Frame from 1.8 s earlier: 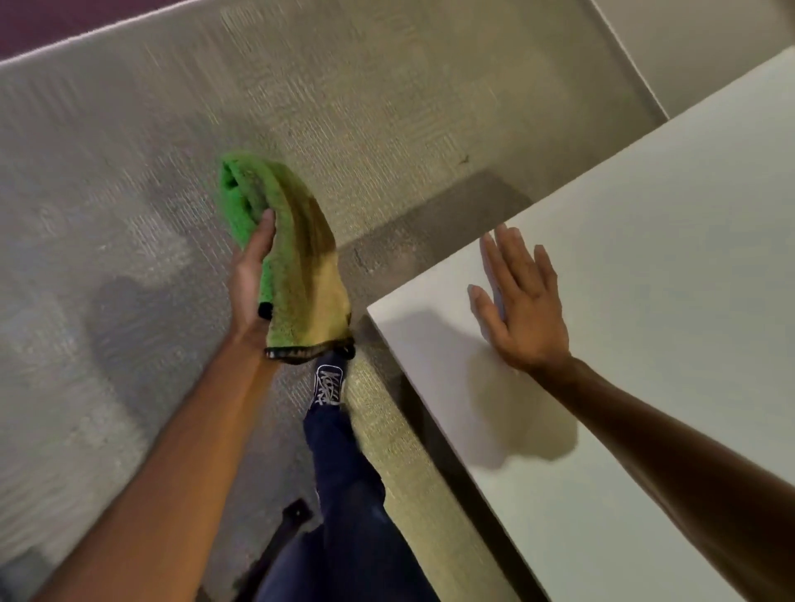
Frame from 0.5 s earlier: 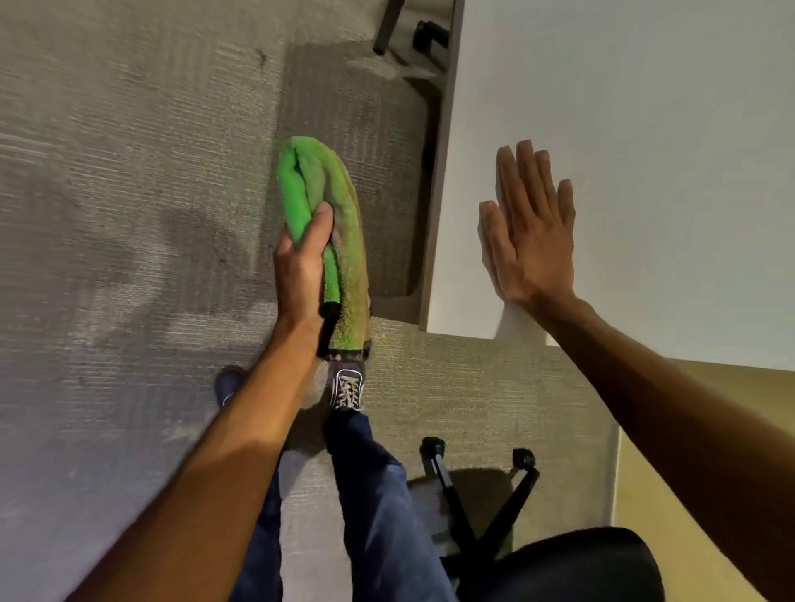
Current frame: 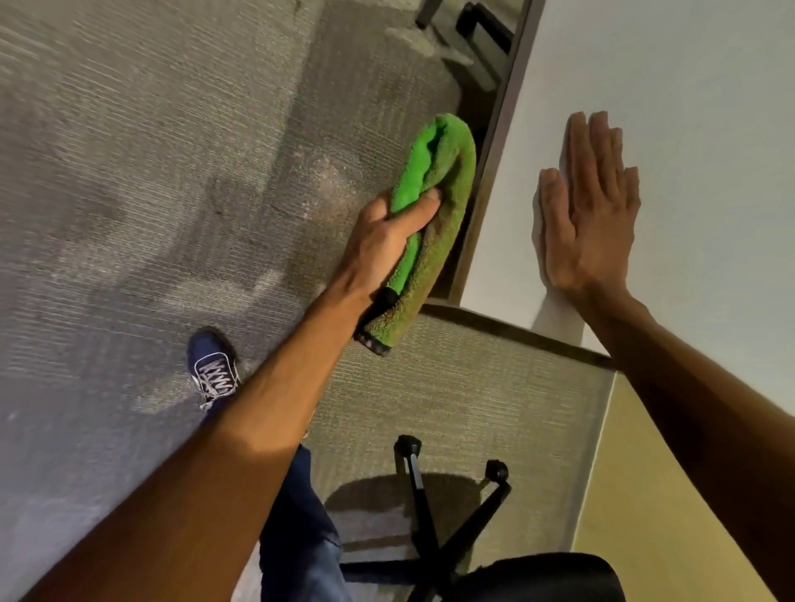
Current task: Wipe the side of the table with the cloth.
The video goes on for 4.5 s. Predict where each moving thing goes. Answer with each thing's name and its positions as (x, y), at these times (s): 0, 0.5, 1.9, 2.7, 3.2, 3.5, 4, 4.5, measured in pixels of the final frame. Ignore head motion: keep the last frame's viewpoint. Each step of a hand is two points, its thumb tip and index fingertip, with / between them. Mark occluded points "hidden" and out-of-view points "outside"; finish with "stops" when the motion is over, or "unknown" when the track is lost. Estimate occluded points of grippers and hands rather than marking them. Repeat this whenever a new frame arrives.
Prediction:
green cloth with black trim: (429, 230) (449, 301) (502, 108) (454, 271) (506, 68) (488, 121) (444, 249) (505, 49)
left hand: (434, 198)/(436, 196) (456, 259)/(449, 248) (511, 66)/(496, 71) (456, 217)/(454, 218) (512, 29)/(525, 39) (500, 86)/(514, 95) (453, 204)/(449, 207) (520, 6)/(521, 12)

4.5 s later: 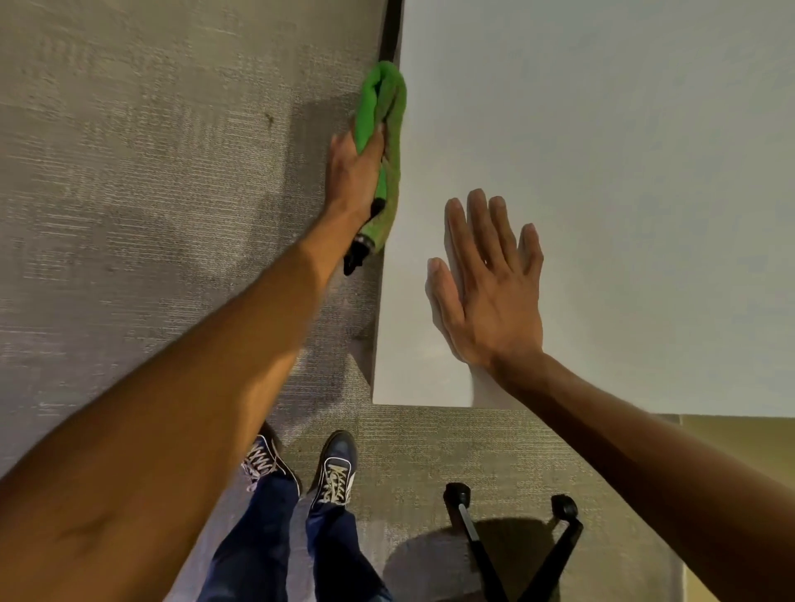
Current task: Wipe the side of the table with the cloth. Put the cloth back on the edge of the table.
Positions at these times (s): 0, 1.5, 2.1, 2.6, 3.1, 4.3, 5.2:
green cloth with black trim: (381, 159) (373, 311) (498, 267) (496, 251) (515, 224) (670, 310) (546, 344)
left hand: (378, 127)/(384, 127) (377, 270)/(379, 251) (554, 294)/(555, 227) (423, 196)/(435, 140) (407, 269)/(406, 232) (439, 328)/(426, 269) (512, 387)/(464, 422)
right hand: (443, 260)/(464, 201) (470, 266)/(469, 213) (680, 287)/(683, 246) (479, 302)/(510, 231) (459, 254)/(475, 195) (600, 337)/(632, 294) (629, 375)/(631, 367)

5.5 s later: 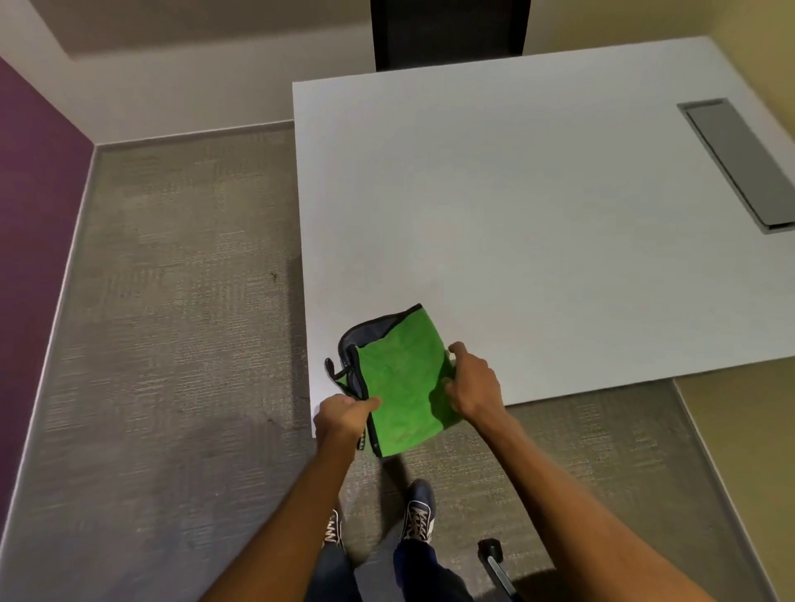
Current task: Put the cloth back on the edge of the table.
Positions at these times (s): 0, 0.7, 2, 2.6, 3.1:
green cloth with black trim: (397, 379) (408, 380) outside outside outside
left hand: (381, 399)/(362, 417) (388, 398)/(374, 399) (790, 292)/(765, 292) outside outside
right hand: (450, 381)/(449, 357) (453, 395)/(438, 373) outside outside outside

